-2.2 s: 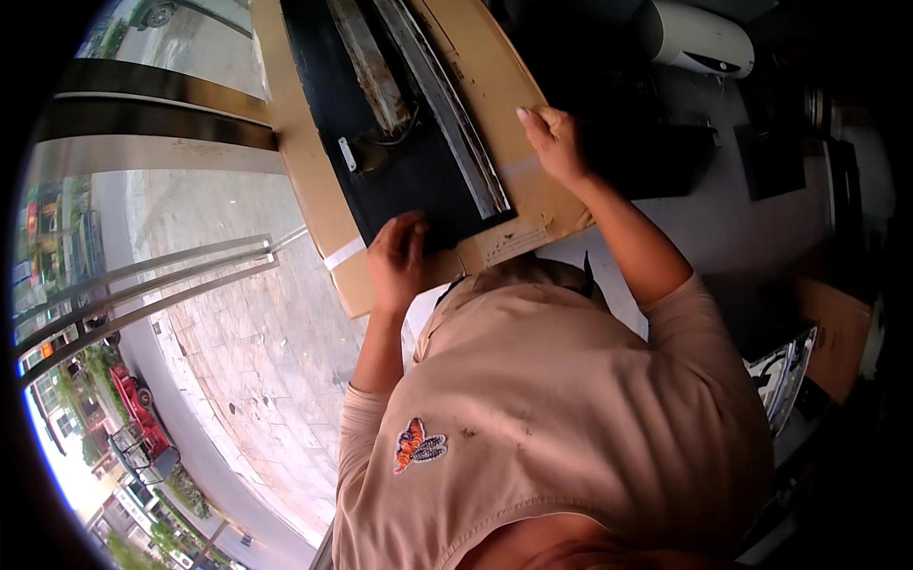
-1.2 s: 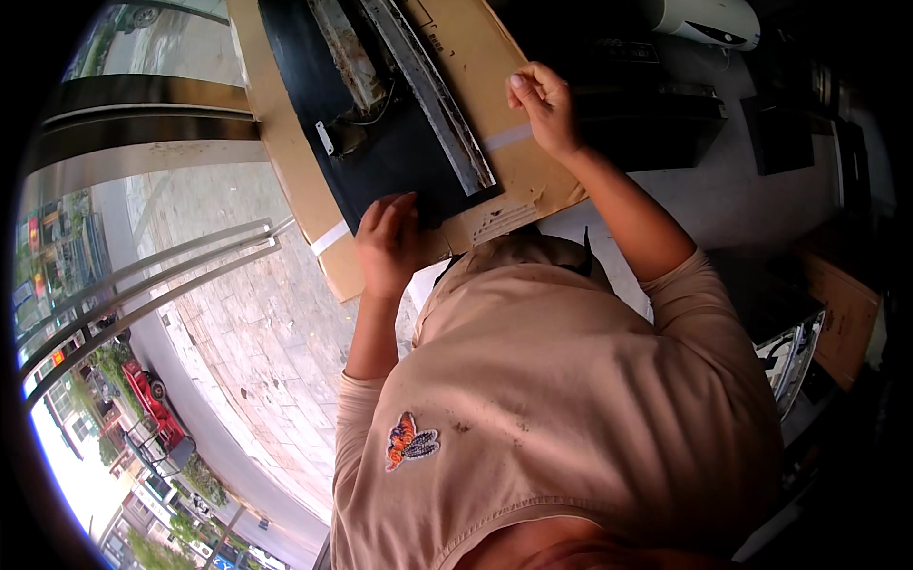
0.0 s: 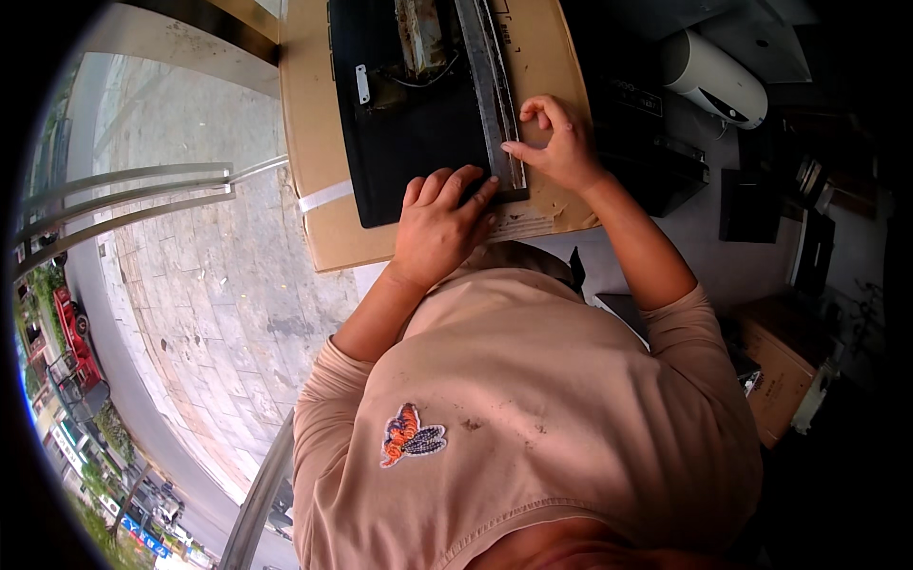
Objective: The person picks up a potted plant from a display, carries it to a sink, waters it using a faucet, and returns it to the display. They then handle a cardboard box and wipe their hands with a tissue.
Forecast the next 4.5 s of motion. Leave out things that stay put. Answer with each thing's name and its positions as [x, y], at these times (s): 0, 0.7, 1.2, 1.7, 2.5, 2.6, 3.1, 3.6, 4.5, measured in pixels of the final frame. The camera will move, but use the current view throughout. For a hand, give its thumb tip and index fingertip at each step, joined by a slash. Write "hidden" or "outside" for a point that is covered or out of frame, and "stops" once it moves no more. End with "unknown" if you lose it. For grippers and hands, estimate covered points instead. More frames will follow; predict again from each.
right hand: [509, 145]/[528, 116] [530, 185]/[527, 126] [532, 187]/[527, 135] [529, 187]/[524, 135] [527, 188]/[524, 141] [529, 190]/[525, 143] [544, 159]/[533, 141] [542, 162]/[528, 142] [541, 140]/[526, 127]

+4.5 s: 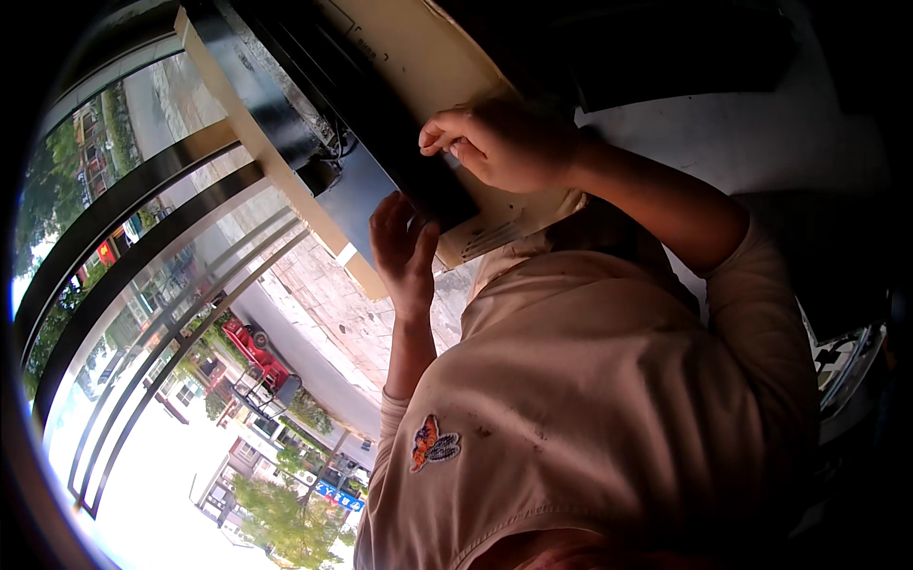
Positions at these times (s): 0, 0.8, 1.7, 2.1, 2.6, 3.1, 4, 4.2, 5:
left hand: [434, 225]/[399, 191] [439, 222]/[403, 188] [465, 207]/[429, 180] [454, 214]/[420, 190] [402, 226]/[392, 239] [345, 249]/[358, 251] stops
right hand: [455, 145]/[432, 142] [460, 140]/[433, 139] [467, 134]/[436, 133] [471, 133]/[440, 129] [474, 138]/[466, 120] [475, 107]/[491, 118] [415, 72]/[428, 65] [418, 67]/[428, 61] [422, 69]/[433, 63]

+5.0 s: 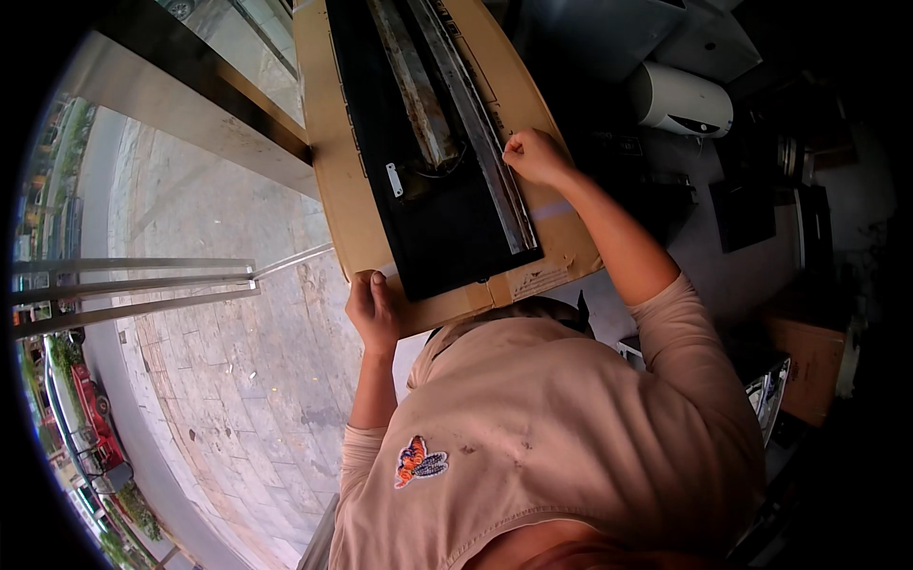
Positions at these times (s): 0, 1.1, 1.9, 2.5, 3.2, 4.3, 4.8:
right hand: [505, 156]/[509, 157] [475, 75]/[477, 64] [459, 73]/[456, 54] [462, 70]/[457, 54] [559, 108]/[556, 125] [563, 162]/[565, 175] [564, 164]/[563, 174]

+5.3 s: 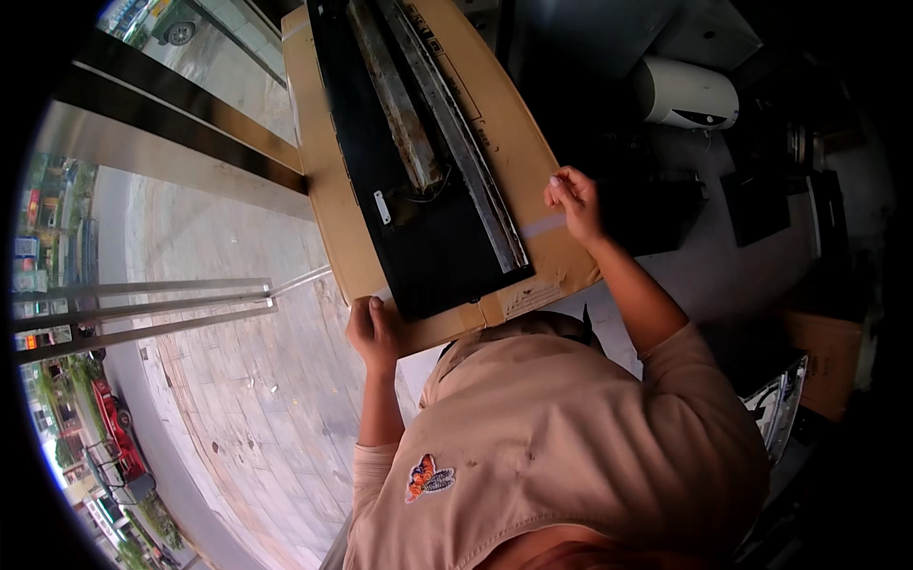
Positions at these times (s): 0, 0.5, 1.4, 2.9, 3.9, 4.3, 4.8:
left hand: [372, 298]/[379, 305] [366, 298]/[375, 304] [357, 298]/[365, 303] [353, 291]/[364, 303] [526, 109]/[523, 85] [516, 113]/[512, 94] [507, 117]/[505, 102]
right hand: [551, 179]/[552, 188] [543, 181]/[542, 189] [536, 192]/[534, 201] [654, 312]/[647, 316] [735, 280]/[727, 282] [733, 269]/[725, 270] [740, 256]/[733, 258]

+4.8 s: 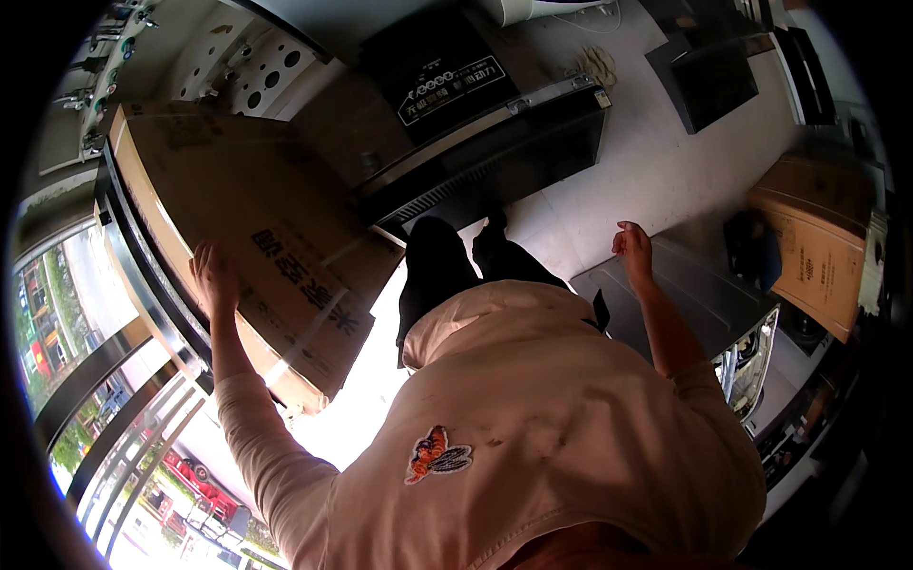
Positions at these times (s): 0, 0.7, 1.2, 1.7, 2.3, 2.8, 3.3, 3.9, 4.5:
left hand: [227, 255]/[219, 242] [227, 255]/[221, 240] [203, 167]/[200, 161] unknown
right hand: [628, 224]/[618, 226] [664, 243]/[653, 241] [659, 148]/[650, 144] outside/[445, 5] outside outside outside unknown

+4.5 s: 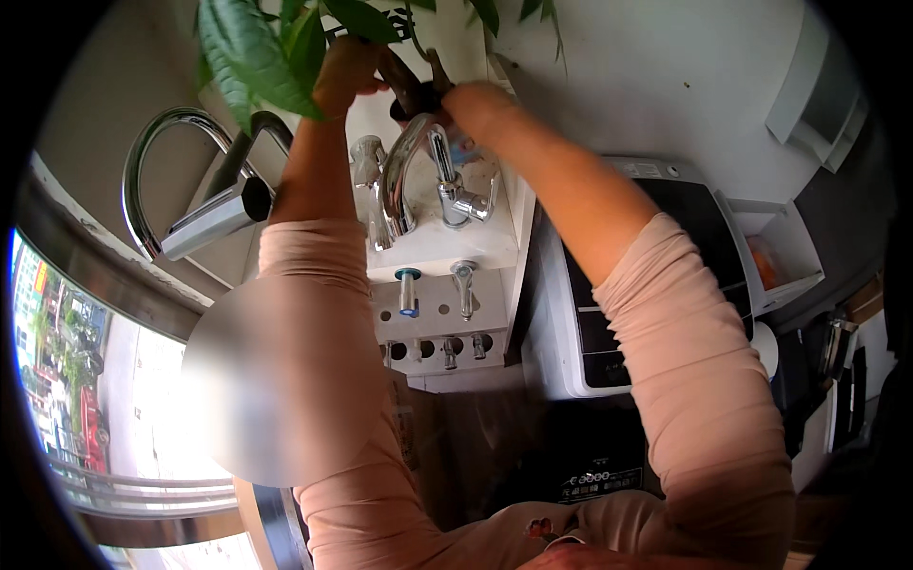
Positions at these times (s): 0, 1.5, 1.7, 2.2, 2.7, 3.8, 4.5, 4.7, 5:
potted plant with green leaves: [418, 100] outside outside outside hidden outside outside [178, 563] [158, 518]
left hand: [395, 54]/[392, 50] outside outside unknown
right hand: [459, 123]/[457, 120] outside outside unknown

